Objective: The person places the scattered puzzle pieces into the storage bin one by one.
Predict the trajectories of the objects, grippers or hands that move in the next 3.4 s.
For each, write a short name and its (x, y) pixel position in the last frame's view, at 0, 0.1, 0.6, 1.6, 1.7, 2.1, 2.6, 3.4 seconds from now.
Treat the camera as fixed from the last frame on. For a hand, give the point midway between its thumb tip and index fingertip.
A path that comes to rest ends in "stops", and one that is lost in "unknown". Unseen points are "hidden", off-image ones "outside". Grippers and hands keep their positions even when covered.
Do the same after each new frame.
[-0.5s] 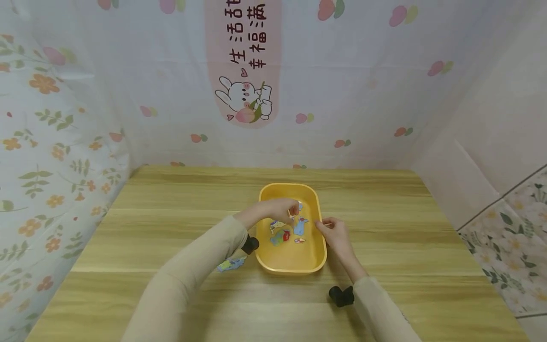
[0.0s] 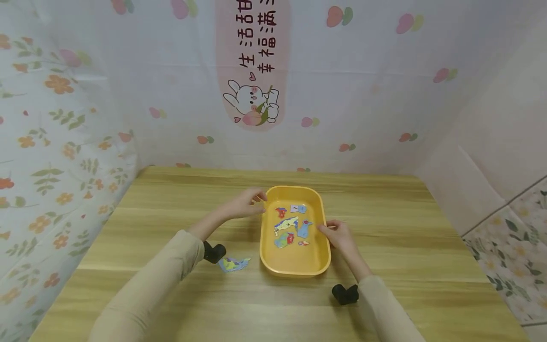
blue and yellow puzzle piece: (233, 264) (233, 264) (233, 264) (237, 263) (236, 262) (239, 245) (260, 235) hidden
left hand: (268, 207) (259, 210) (237, 249) (232, 265) (233, 262) (236, 244) (259, 233) unknown

